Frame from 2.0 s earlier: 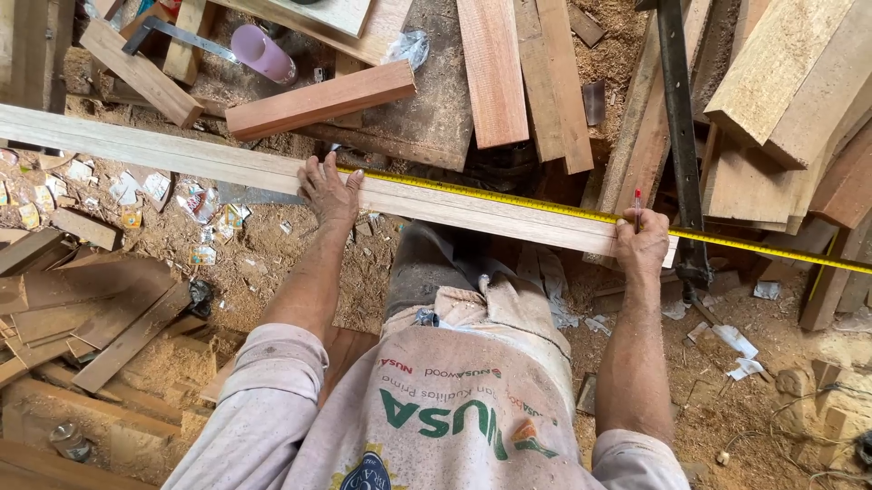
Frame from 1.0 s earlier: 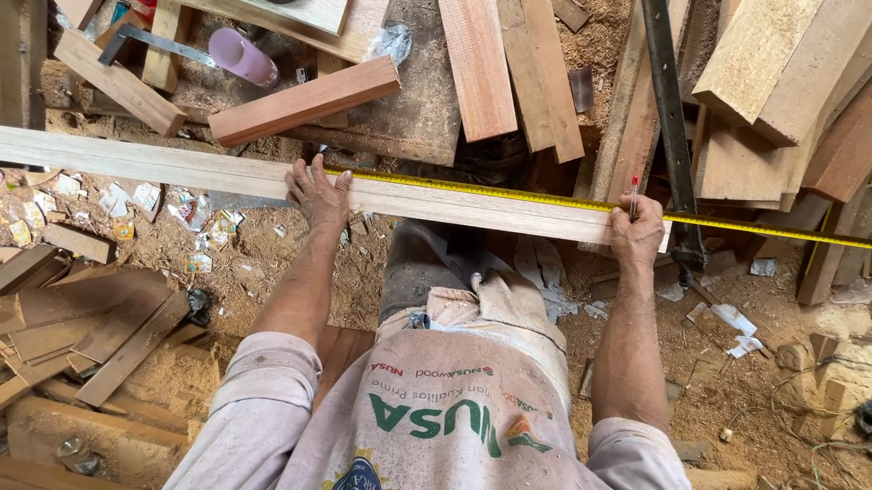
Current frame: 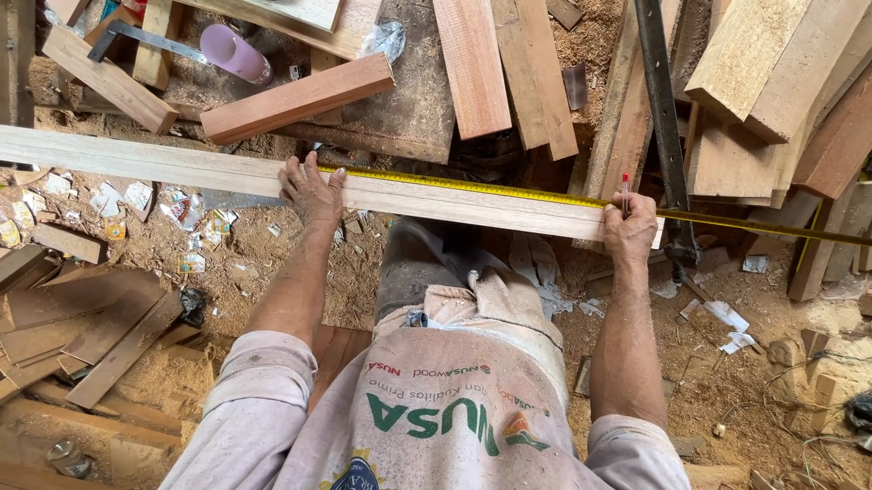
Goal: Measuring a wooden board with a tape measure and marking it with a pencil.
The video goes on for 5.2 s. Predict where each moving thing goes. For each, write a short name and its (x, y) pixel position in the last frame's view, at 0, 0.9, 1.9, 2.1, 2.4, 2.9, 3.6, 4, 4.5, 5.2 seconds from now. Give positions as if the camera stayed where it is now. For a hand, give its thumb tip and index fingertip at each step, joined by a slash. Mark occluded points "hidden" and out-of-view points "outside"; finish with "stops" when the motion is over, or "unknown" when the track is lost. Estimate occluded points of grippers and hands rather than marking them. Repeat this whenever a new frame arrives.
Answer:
yellow tape measure: (570, 200) (571, 199) (570, 199) (541, 196) (513, 194) (528, 195) (531, 197) (533, 196) (539, 198) (548, 199)

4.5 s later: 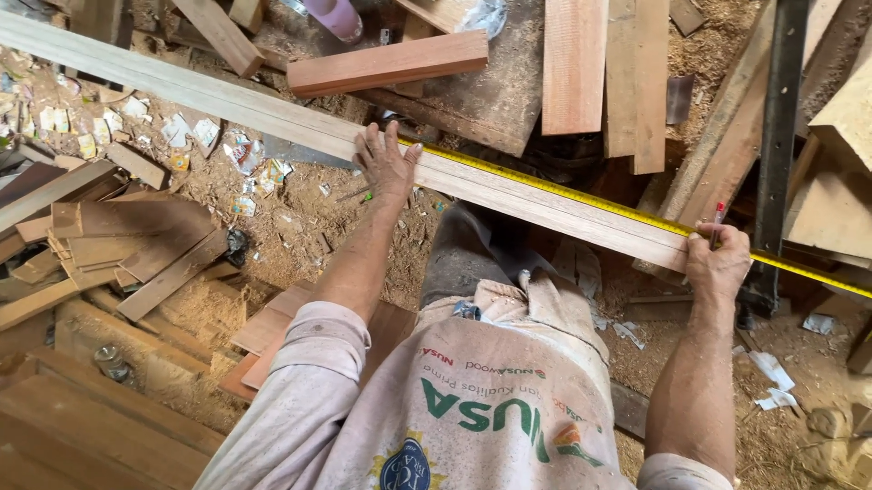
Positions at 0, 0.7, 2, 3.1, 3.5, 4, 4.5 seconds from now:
yellow tape measure: (624, 211) (634, 214) (641, 216) (615, 210) (602, 203) (595, 200) (613, 207)
left hand: (419, 144)/(392, 121) (419, 144)/(391, 121) (421, 146)/(395, 125) (422, 146)/(403, 122) (418, 145)/(413, 140) (415, 145)/(413, 133) (427, 150)/(424, 137)

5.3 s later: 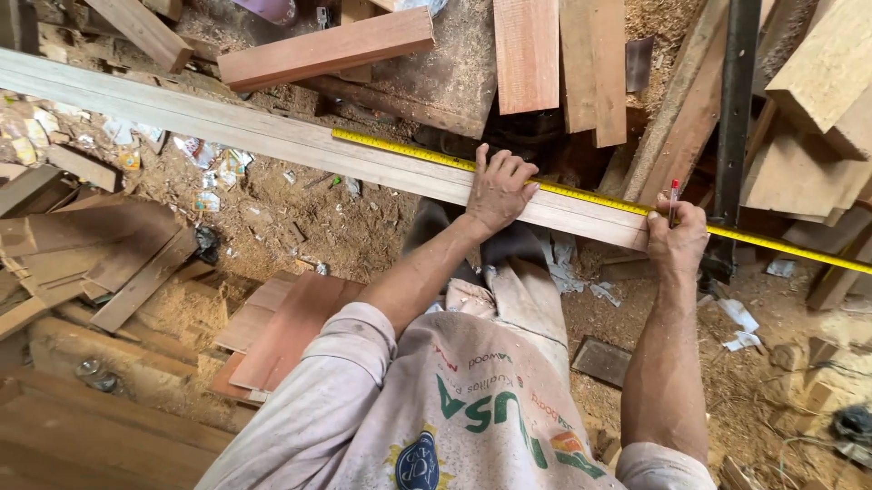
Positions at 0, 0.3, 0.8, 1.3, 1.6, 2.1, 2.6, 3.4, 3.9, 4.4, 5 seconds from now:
red pencil: (673, 199) (674, 198) (672, 197) (674, 197) (674, 197) (676, 232) (609, 232) (601, 235) stops
left hand: (538, 186)/(535, 170) (562, 186)/(557, 174) (578, 192)/(574, 183) stops
right hand: (654, 214)/(661, 206) (654, 215)/(662, 208) (654, 213)/(662, 206) (656, 212)/(664, 205) (658, 213)/(667, 203) (684, 212)/(636, 210) (588, 211)/(600, 212) (587, 212)/(594, 209) stops

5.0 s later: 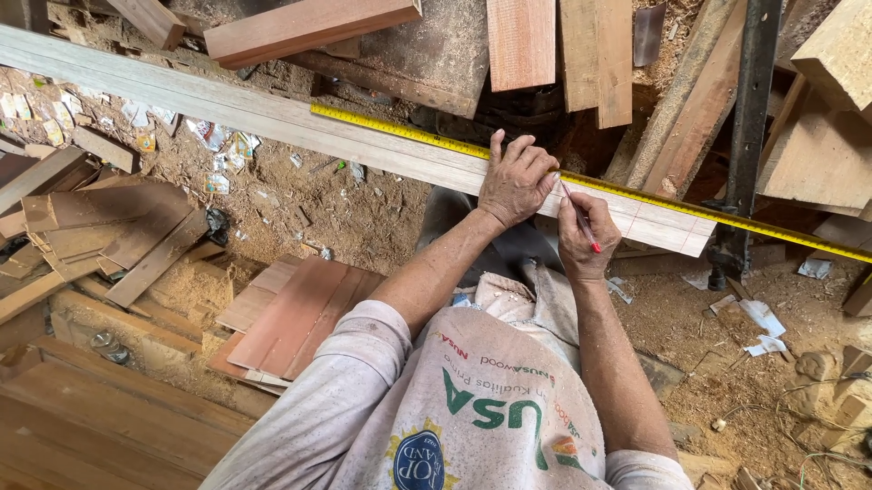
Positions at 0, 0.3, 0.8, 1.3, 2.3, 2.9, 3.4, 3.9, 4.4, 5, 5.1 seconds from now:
yellow tape measure: (594, 184) (595, 184) (595, 184) (596, 185) (602, 186) (604, 187) (606, 187) stops
red pencil: (580, 219) (580, 219) (581, 221) (584, 223) (593, 226) (602, 228) (606, 229) (613, 232) (620, 234) (630, 237) (630, 237)
right hand: (568, 196)/(573, 195) (568, 197)/(574, 195) (568, 197)/(576, 194) (571, 198)/(580, 195) (584, 201)/(591, 200) (591, 201)/(600, 201) (597, 203)/(605, 203) (603, 206)/(612, 205) (612, 208)/(621, 207) (623, 209)/(632, 211) (622, 209)/(630, 210)

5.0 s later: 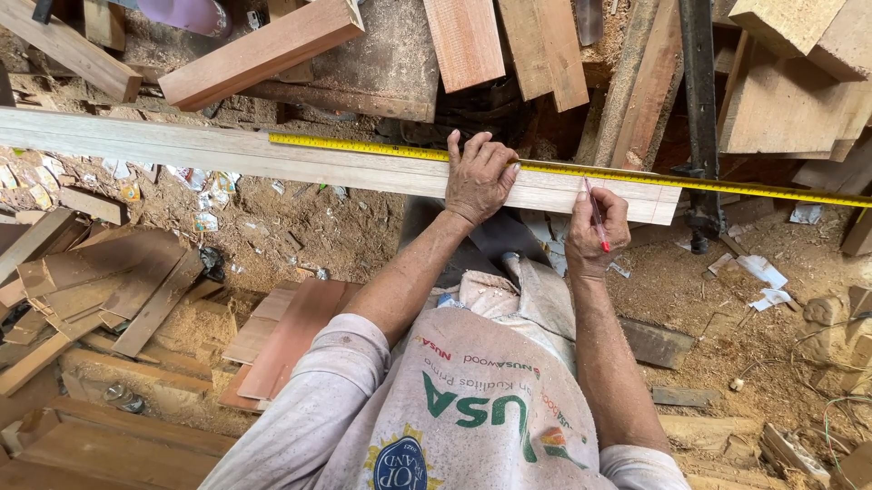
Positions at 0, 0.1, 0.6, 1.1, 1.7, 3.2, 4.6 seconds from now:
red pencil: (597, 216) (596, 217) (602, 217) (604, 217) (608, 218) (656, 179) (647, 175)
right hand: (585, 190)/(594, 191) (584, 191)/(593, 191) (592, 192)/(600, 192) (594, 193)/(602, 193) (598, 191)/(606, 193) (623, 183)/(653, 166) (609, 178)/(645, 164)

